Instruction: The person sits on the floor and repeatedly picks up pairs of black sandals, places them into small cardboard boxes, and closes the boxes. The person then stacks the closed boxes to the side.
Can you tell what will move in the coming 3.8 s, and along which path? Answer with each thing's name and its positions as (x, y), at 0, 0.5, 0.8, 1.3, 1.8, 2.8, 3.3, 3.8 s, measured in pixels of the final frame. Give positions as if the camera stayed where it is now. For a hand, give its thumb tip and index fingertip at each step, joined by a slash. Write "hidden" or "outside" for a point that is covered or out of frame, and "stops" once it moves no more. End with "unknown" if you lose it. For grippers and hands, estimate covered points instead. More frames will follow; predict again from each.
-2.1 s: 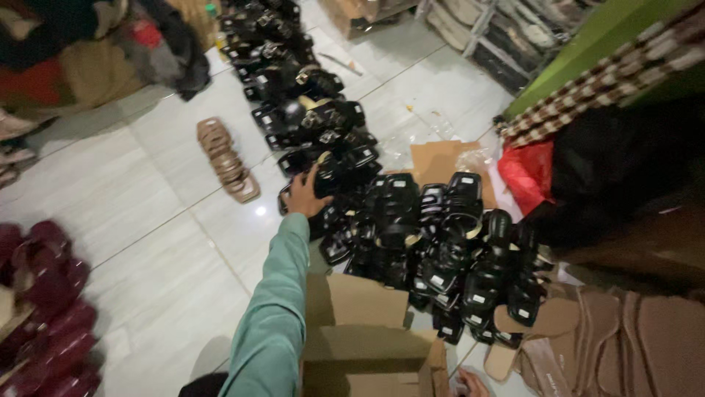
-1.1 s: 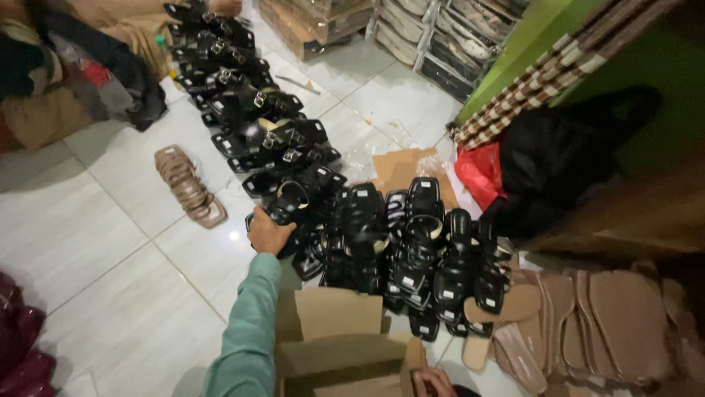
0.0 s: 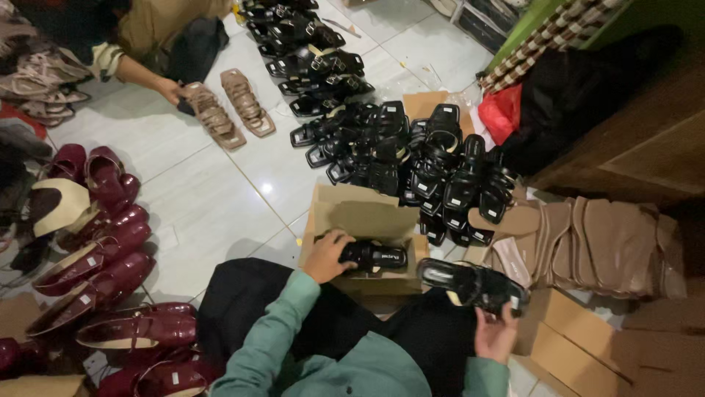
small brown cardboard box: (363, 251) (363, 251) (363, 251) (365, 261) (361, 258) (355, 258) (356, 267) (356, 265)
black strappy sandal: (474, 285) (374, 249) (369, 256) (368, 262) (361, 258) (340, 255) (340, 255) hidden
left hand: (356, 267)/(353, 240) (334, 255)/(338, 240) (335, 271)/(344, 257) (332, 265)/(339, 256) (316, 282)/(330, 264) (329, 281)/(316, 247) (327, 280)/(305, 250) (334, 294)/(345, 280)
right hand: (509, 303)/(509, 292) (418, 260)/(410, 246) (409, 267)/(391, 253) (402, 273)/(396, 261) (403, 277)/(393, 252) (367, 257)/(368, 230) (344, 252)/(336, 237) (389, 290)/(363, 271)

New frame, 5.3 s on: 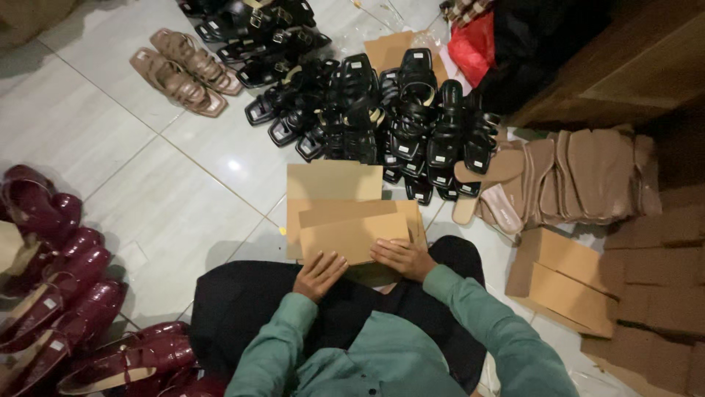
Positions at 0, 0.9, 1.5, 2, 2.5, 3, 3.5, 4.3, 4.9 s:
small brown cardboard box: (355, 240) (501, 270) (563, 362) (549, 323) stops
small brown cardboard box: hidden (355, 227) (346, 225) (366, 199) (381, 243) (358, 238) (367, 258) (344, 237) (355, 234)
left hand: (331, 274)/(344, 261) (295, 263)/(322, 245) (303, 256)/(326, 246) (348, 296)/(363, 265) (364, 335)/(373, 279) (358, 327)/(367, 269) (371, 339)/(383, 287) (321, 239)/(320, 221) (322, 230)/(329, 229)
right hand: (387, 260)/(371, 251) (503, 295)/(534, 259) (554, 368)/(562, 339) (521, 359)/(560, 360) (389, 277)/(379, 271) (397, 248)/(394, 233) (405, 258)/(391, 236) (361, 219)/(364, 212) (384, 241)/(385, 223)

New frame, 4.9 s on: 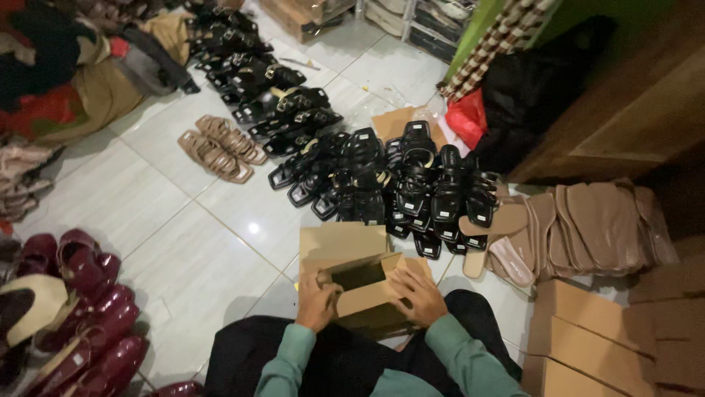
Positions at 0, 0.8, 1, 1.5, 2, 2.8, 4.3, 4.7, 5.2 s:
small brown cardboard box: (366, 292) (363, 291) (364, 294) (351, 265) (357, 279) stops
black strappy sandal: (300, 165) (300, 165) (300, 165) (300, 165) (300, 165) (296, 161) (346, 297) (373, 312) (368, 293)
black strappy sandal: (316, 152) (316, 152) (316, 152) (316, 152) (316, 152) (315, 143) (392, 231) (431, 296) (481, 299)
left hand: (334, 290)/(341, 288) (338, 294)/(331, 289) (341, 292)/(331, 284) (306, 260)/(302, 246) (284, 276)/(244, 273) (301, 291)/(252, 263) (294, 323)/(308, 309) (321, 306)/(329, 300) (345, 295)/(346, 282)
right hand: (395, 299)/(394, 280) (391, 277)/(396, 251) (387, 277)/(391, 254) (402, 259)/(405, 257) (377, 210)/(383, 202) (287, 169)/(301, 155) (385, 340)/(389, 309) (469, 284)/(453, 279) (531, 312)/(524, 297)

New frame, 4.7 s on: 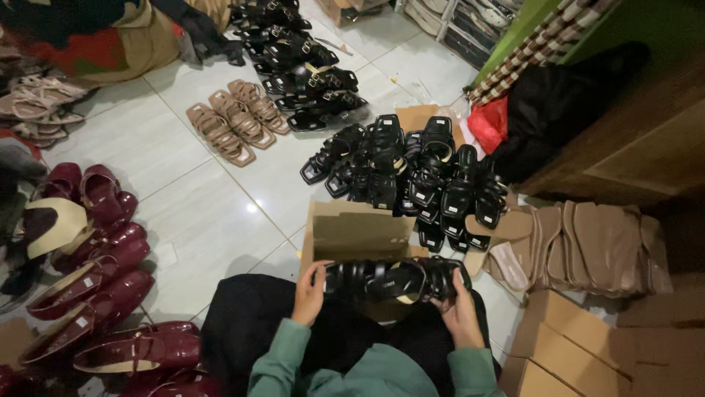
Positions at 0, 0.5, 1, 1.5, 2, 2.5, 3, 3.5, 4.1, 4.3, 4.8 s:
small brown cardboard box: (361, 259) (361, 259) (361, 259) (361, 259) (356, 273) stops
black strappy sandal: (369, 280) (367, 264) (366, 282) hidden hidden hidden hidden hidden hidden hidden hidden
black strappy sandal: (424, 279) (471, 290) (374, 264) (369, 261) (359, 266) stops
left hand: (322, 265)/(330, 262) (345, 262)/(348, 251) (336, 284)/(340, 262) (334, 279)/(336, 255) (318, 290)/(322, 268) (320, 284)/(321, 269) (323, 288)/(319, 283) (324, 288)/(317, 271) (323, 289)/(316, 260) (325, 290)/(316, 258) (328, 288)/(313, 255)
right hand: (462, 271)/(447, 266) (517, 306)/(512, 292) (419, 279)/(409, 262) (405, 267)/(396, 257) (404, 276)/(393, 253) (395, 272)/(385, 252) (395, 273)/(386, 254) (395, 273)/(387, 254) (394, 275)/(385, 257) (392, 285)/(387, 257) (378, 275)/(380, 250)

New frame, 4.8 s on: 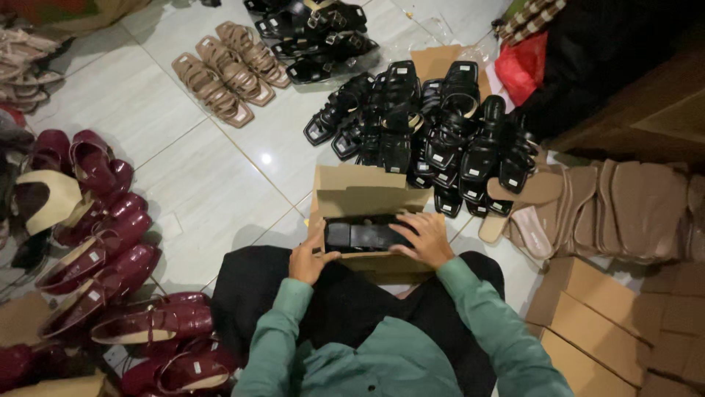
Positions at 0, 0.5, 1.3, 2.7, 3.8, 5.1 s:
small brown cardboard box: (369, 235) (371, 235) (376, 240) outside hidden outside
left hand: (338, 257)/(321, 222) (338, 255)/(313, 227) (354, 261)/(365, 250) (322, 248)/(350, 250) (333, 285)/(327, 257) (339, 244)/(347, 238)
right hand: (391, 244)/(394, 219) (354, 217)/(343, 191) (394, 263)/(374, 245) outside (394, 264)/(401, 248) (407, 245)/(401, 234)

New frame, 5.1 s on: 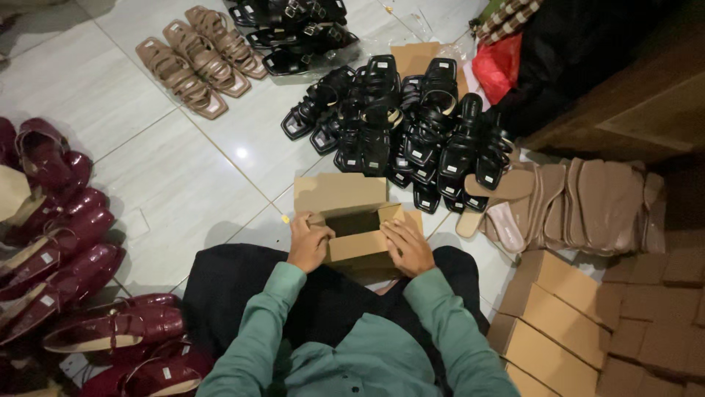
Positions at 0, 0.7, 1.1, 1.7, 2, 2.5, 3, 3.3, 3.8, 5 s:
small brown cardboard box: (357, 237) (363, 242) (352, 228) (351, 206) (357, 193) (349, 197) (361, 213) stops
black strappy sandal: (312, 108) (312, 108) (312, 108) (312, 108) (322, 92) (271, 110) (349, 203) (362, 207) (365, 217) hidden
black strappy sandal: (331, 89) (331, 89) (331, 89) (331, 89) (334, 76) (285, 85) (396, 193) (466, 214) (449, 247) (361, 215)
left hand: (323, 241)/(331, 235) (336, 242)/(326, 234) (284, 212)/(282, 200) (297, 134)/(283, 115) (318, 111)/(292, 85) (267, 137)/(241, 120) (321, 226)/(317, 182) (348, 207)/(354, 193) (355, 215)/(361, 204) (320, 224)/(325, 216)
right hand: (392, 240)/(386, 229) (388, 230)/(398, 206) (397, 229)/(409, 221) (386, 229)/(375, 214) (388, 221)/(382, 204) (380, 218)/(382, 200) (435, 191)/(429, 183) (519, 231)/(515, 220) (503, 261)/(493, 252) (390, 220)/(377, 206)

